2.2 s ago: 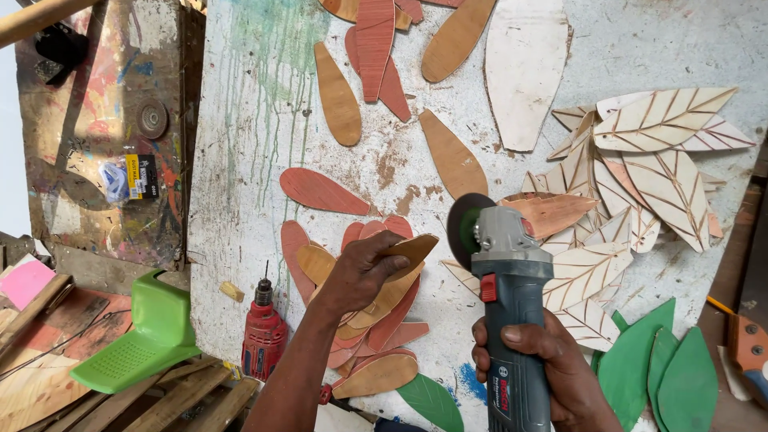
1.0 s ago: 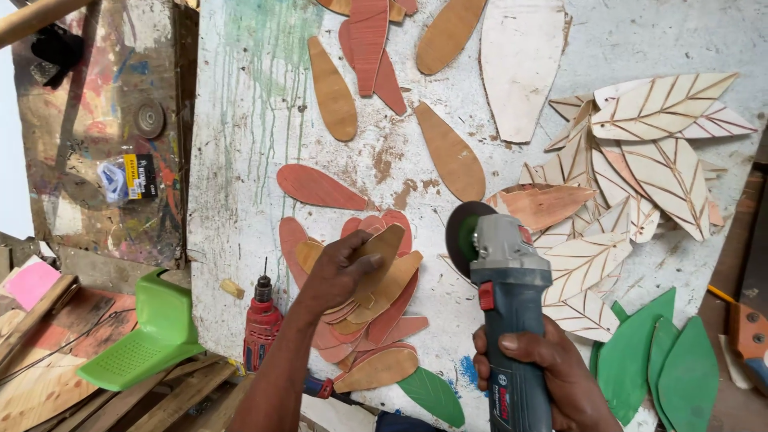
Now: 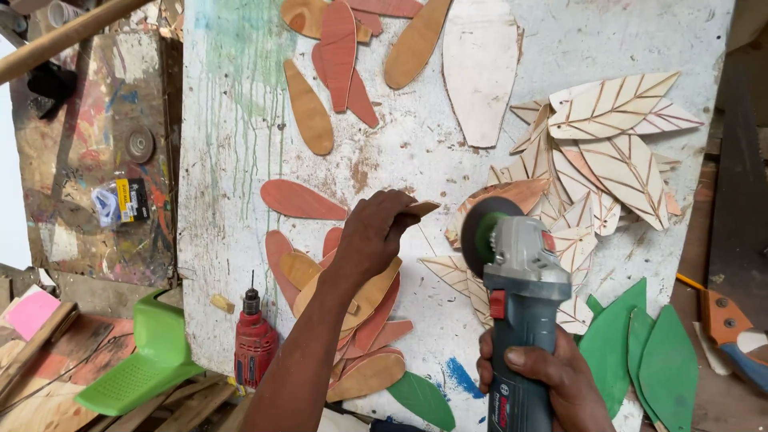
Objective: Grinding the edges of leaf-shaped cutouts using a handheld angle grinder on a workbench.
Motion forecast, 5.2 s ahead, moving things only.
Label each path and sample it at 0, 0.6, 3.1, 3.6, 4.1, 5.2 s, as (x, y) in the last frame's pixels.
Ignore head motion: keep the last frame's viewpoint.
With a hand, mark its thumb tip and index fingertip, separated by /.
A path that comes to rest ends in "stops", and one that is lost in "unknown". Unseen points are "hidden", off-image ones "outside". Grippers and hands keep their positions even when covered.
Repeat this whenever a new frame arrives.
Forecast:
angle grinder: (524, 318) (504, 302) hidden hidden (528, 291) (476, 250)
tan wooden petal cutout: (410, 210) (394, 237) hidden hidden hidden hidden
red and tan wooden petal cutout: (338, 54) (338, 54) (338, 54) (326, 83) (315, 185) (315, 185)
red and tan wooden petal cutout: (359, 96) (359, 96) (359, 96) (359, 96) (374, 98) (373, 169)
left hand: (411, 214)/(411, 210) (404, 239)/(404, 238) (314, 193)/(314, 185) (355, 88)/(304, 86) (407, 116)/(391, 74) (382, 174)/(386, 176)
right hand: (509, 351)/(497, 317) (491, 334)/(477, 311) unknown

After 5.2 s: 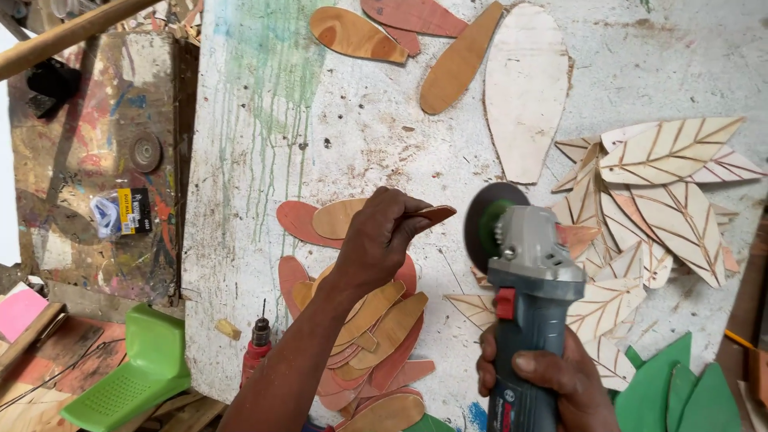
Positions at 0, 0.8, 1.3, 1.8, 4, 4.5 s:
angle grinder: (533, 312) (518, 333) (551, 323) (583, 313) (543, 319) (526, 304)
red and tan wooden petal cutout: (422, 216) (381, 199) (371, 239) (371, 239) (371, 239) hidden
long tan wooden petal cutout: (460, 61) (460, 61) (460, 61) (469, 141) (414, 253) (414, 253)
knotty tan and red petal cutout: (355, 35) (355, 35) (355, 35) (355, 35) (352, 155) (438, 205)
left hand: (428, 218)/(431, 219) (409, 218)/(418, 212) (447, 114)/(437, 101) (456, 161)/(456, 145) (390, 131)/(379, 135) (436, 214)/(426, 217)
right hand: (520, 358)/(499, 316) (514, 383)/(484, 336) unknown

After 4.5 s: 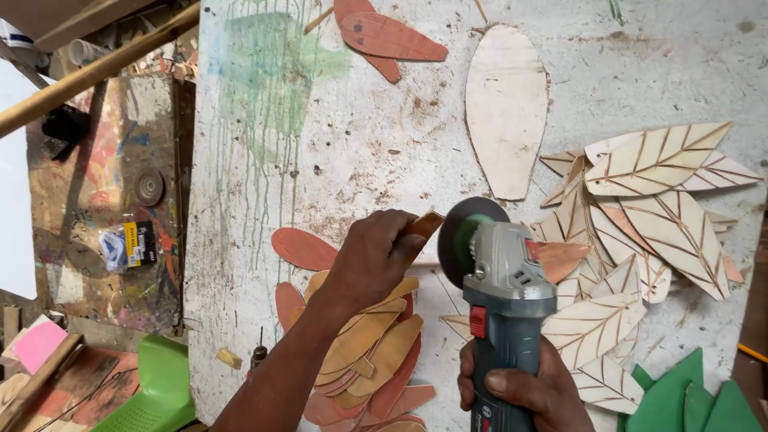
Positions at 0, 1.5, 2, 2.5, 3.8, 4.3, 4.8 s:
angle grinder: (508, 326) (527, 369) (541, 344) (556, 320) (532, 345) (542, 348) (554, 351)
knotty tan and red petal cutout: (415, 229) (347, 236) (399, 273) stops
red petal cutout with dark spots: (392, 37) (392, 37) (392, 37) (425, 143) (374, 245) (377, 254) (377, 254)
red and tan wooden petal cutout: (367, 36) (367, 36) (367, 36) (367, 36) (367, 36) (356, 63) (407, 192)
left hand: (416, 237)/(407, 240) (396, 238)/(400, 240) (400, 89)/(403, 61) (425, 138)/(413, 141) (386, 250)/(399, 245) (338, 109)/(377, 66) (399, 201)/(390, 203)
right hand: (492, 376)/(475, 334) (518, 423)/(493, 415) unknown

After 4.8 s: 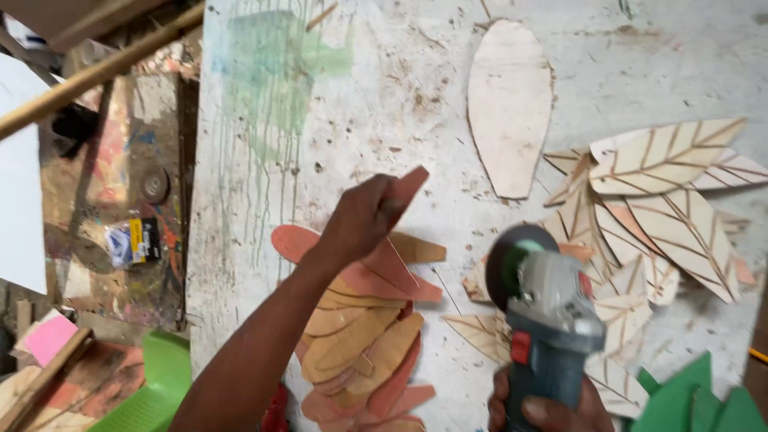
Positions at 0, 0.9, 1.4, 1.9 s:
angle grinder: (548, 354) (538, 393) outside outside
red and tan wooden petal cutout: (402, 192) (430, 332) (387, 397) (325, 344)
left hand: (397, 201)/(387, 203) (432, 319)/(434, 299) (418, 342)/(431, 341) (297, 317)/(289, 332)
right hand: (528, 402)/(518, 360) outside/(501, 395) outside/(535, 429) outside

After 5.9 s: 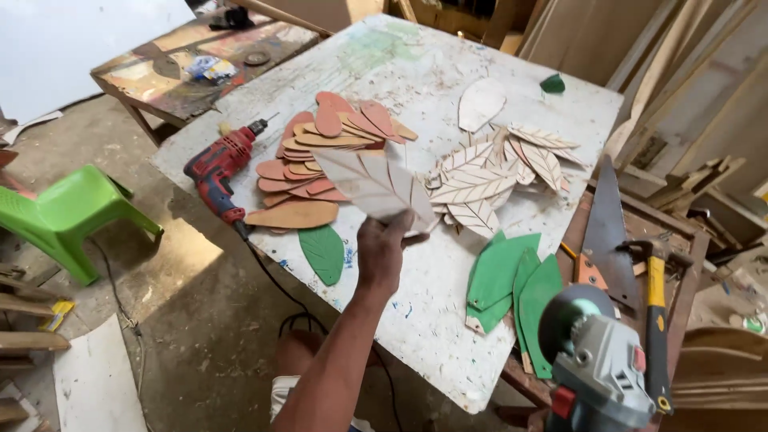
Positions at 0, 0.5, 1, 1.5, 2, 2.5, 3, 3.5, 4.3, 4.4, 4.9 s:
angle grinder: hidden hidden (656, 382) outside outside (586, 401) (551, 376) (533, 352) (599, 403) (593, 403) (547, 339)
white veined leaf cutout: (374, 187) (426, 186) (433, 175) stops
plain green leaf cutout: (494, 271) (494, 271) (494, 271) (488, 268) (412, 278) (399, 275) (399, 275) (406, 272) (393, 263) (399, 269) (412, 294)
left hand: (412, 212)/(407, 206) (433, 206)/(423, 201) (434, 217)/(434, 207) (489, 278)/(459, 231) (394, 301)/(387, 291) (366, 283)/(356, 274) (386, 296)/(376, 274) (425, 290)/(395, 258) (377, 250)/(378, 253) (383, 259)/(384, 257) (402, 314)/(398, 277)

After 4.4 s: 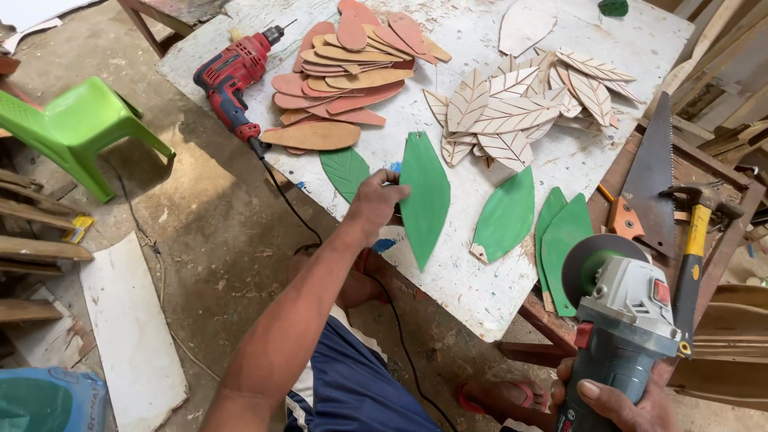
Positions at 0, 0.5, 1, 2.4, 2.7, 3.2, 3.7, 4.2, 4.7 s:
angle grinder: (618, 346) (587, 278) (492, 180) (486, 185) (488, 192) (495, 209) (496, 228) (503, 257) (505, 285)
plain green leaf cutout: (425, 199) (435, 227) (432, 213) stops
left hand: (408, 187)/(409, 186) (423, 247)/(421, 209) (431, 245)/(422, 200) (434, 254)/(420, 201) (435, 255)/(416, 206) (426, 237)/(417, 205) stops
right hand: (585, 379)/(588, 344) (560, 309)/(560, 277) (472, 191)/(475, 178) (461, 197)/(467, 183) (463, 203)/(467, 190) (469, 220)/(478, 206) (471, 241)/(481, 229) (477, 268)/(489, 251) (480, 302)/(492, 285)

